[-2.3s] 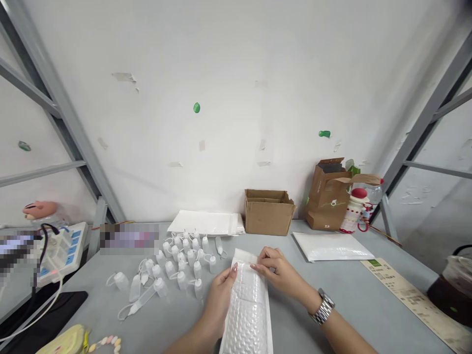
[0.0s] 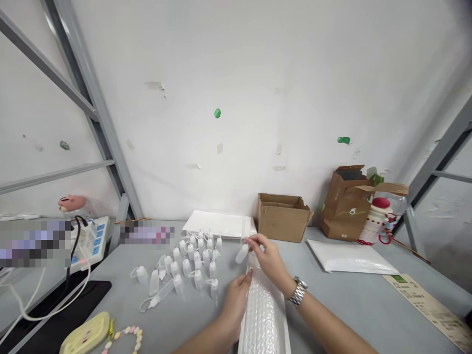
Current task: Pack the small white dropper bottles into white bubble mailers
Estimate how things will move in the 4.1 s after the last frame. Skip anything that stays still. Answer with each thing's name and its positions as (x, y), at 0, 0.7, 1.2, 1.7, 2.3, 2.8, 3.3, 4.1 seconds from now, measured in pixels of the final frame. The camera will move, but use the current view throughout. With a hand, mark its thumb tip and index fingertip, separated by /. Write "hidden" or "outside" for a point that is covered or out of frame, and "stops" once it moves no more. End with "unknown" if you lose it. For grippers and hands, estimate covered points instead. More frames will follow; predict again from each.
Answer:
white bubble mailer: hidden (268, 314) (268, 308) (266, 312) (339, 267) (375, 245) (363, 256) (357, 255)
right hand: (247, 239)/(245, 246) (259, 258)/(263, 274) (270, 258)/(267, 264) (275, 268)/(265, 270) unknown

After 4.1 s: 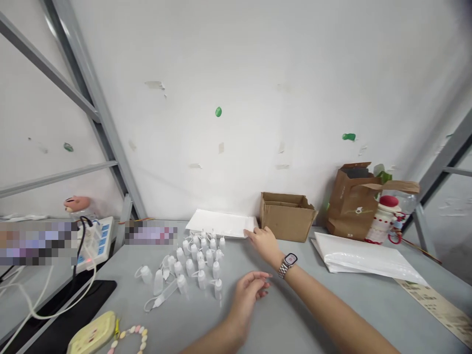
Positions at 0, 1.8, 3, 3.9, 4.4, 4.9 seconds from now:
white bubble mailer: (221, 222) hidden (276, 314) (268, 309) (278, 319) (284, 328)
small white dropper bottle: hidden (239, 261) (287, 262) (278, 266) hidden hidden
small white dropper bottle: (218, 288) (218, 288) (218, 288) (218, 288) (218, 288) (235, 268)
right hand: (249, 236)/(245, 229) (245, 252)/(242, 255) (288, 250)/(286, 253) (279, 256)/(281, 263) (269, 261)/(271, 266) (237, 270)/(240, 268)

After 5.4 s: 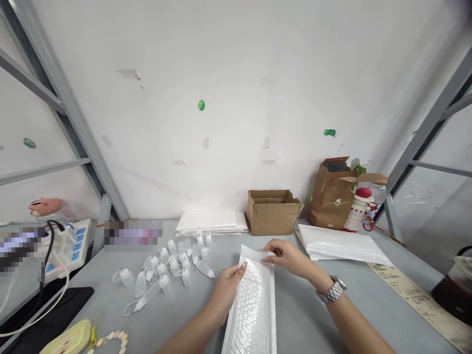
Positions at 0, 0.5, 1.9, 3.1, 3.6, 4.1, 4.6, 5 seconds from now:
white bubble mailer: (251, 305) (250, 305) (251, 303) (247, 305) (272, 302) (360, 236) (344, 236) (344, 236)
left hand: (249, 262)/(252, 277) (248, 262)/(253, 274) (246, 262)/(252, 273) (240, 257)/(242, 265) (248, 262)/(252, 269) (248, 265)/(249, 265) (249, 266)/(250, 267) (249, 269)/(251, 271)
right hand: (263, 258)/(265, 256) (254, 251)/(258, 256) (254, 240)/(256, 246) (253, 257)/(244, 257) (284, 261)/(283, 267) (336, 238)/(321, 228) (302, 242)/(304, 230) (233, 231)/(231, 224)

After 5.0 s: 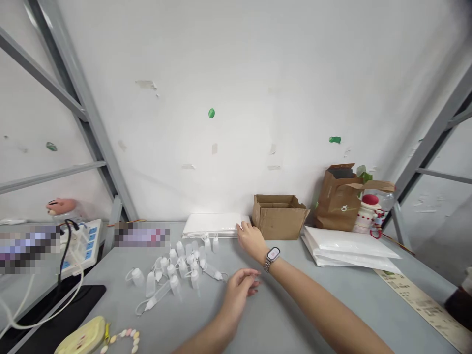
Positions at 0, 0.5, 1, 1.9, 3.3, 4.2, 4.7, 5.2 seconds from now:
white bubble mailer: (215, 223) (213, 216) (213, 203) (272, 325) (248, 285) (252, 290) (243, 283) (243, 284)
small white dropper bottle: hidden hidden hidden hidden (261, 245) (272, 274) hidden hidden
left hand: (257, 273)/(258, 275) (259, 275)/(260, 277) (262, 281)/(263, 280) (271, 304)/(269, 299) (249, 269)/(250, 269) (256, 279)/(254, 284) (239, 257)/(244, 271) (240, 258)/(243, 275)
right hand: (239, 235)/(237, 228) (237, 225)/(237, 227) (234, 209)/(236, 213) (308, 308)/(310, 284) (264, 248)/(262, 246) (269, 274)/(268, 278) (259, 251)/(259, 259) (251, 262)/(254, 275)

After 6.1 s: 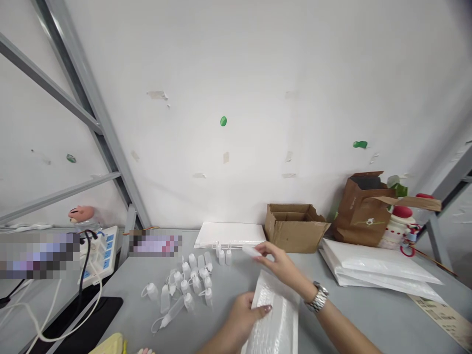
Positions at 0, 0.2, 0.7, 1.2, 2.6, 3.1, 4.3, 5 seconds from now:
white bubble mailer: (274, 317) (267, 317) (270, 320) (265, 314) (264, 319) (266, 317) (274, 320) (276, 321)
small white dropper bottle: (252, 253) (276, 261) (280, 283) hidden hidden hidden hidden hidden
small white dropper bottle: (229, 257) (229, 257) (229, 257) (229, 257) (233, 255) (267, 270) hidden hidden
left hand: (274, 306)/(273, 306) (267, 297)/(265, 294) (264, 286)/(265, 304) (259, 280)/(263, 295) (259, 283)/(261, 299) (259, 280)/(264, 295) (272, 295)/(270, 290) (280, 318)/(272, 295)
right hand: (255, 257)/(254, 253) (279, 261)/(276, 259) (278, 277)/(276, 284) (269, 269)/(267, 271) (234, 242)/(234, 248) (270, 258)/(272, 270) (275, 276)/(266, 273) (274, 273)/(266, 270)

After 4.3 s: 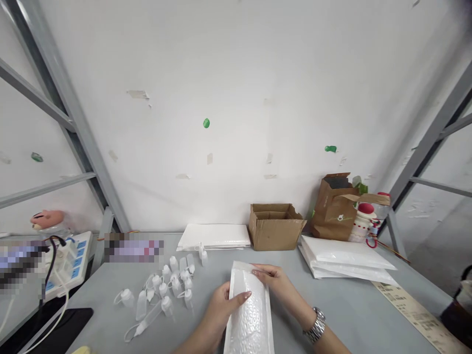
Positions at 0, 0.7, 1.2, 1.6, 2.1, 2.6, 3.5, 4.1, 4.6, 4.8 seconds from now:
white bubble mailer: (249, 313) (252, 314) (253, 305) (247, 309) (249, 308) (247, 319) (392, 250) (354, 247) (347, 243) (347, 243)
left hand: (250, 290)/(250, 286) (257, 312)/(252, 291) (260, 323)/(261, 308) (254, 303)/(255, 296) (257, 306)/(257, 299) (256, 300)/(256, 299) (242, 281)/(244, 277) (241, 283)/(239, 279) (241, 286)/(241, 283) (242, 285)/(242, 284)
right hand: (254, 272)/(246, 270) (253, 269)/(247, 267) (256, 268)/(252, 264) (252, 278)/(244, 277) (263, 261)/(252, 255) (256, 269)/(244, 274) (405, 253)/(409, 240) (318, 248)/(319, 235) (224, 249)/(222, 237) (221, 245)/(224, 233)

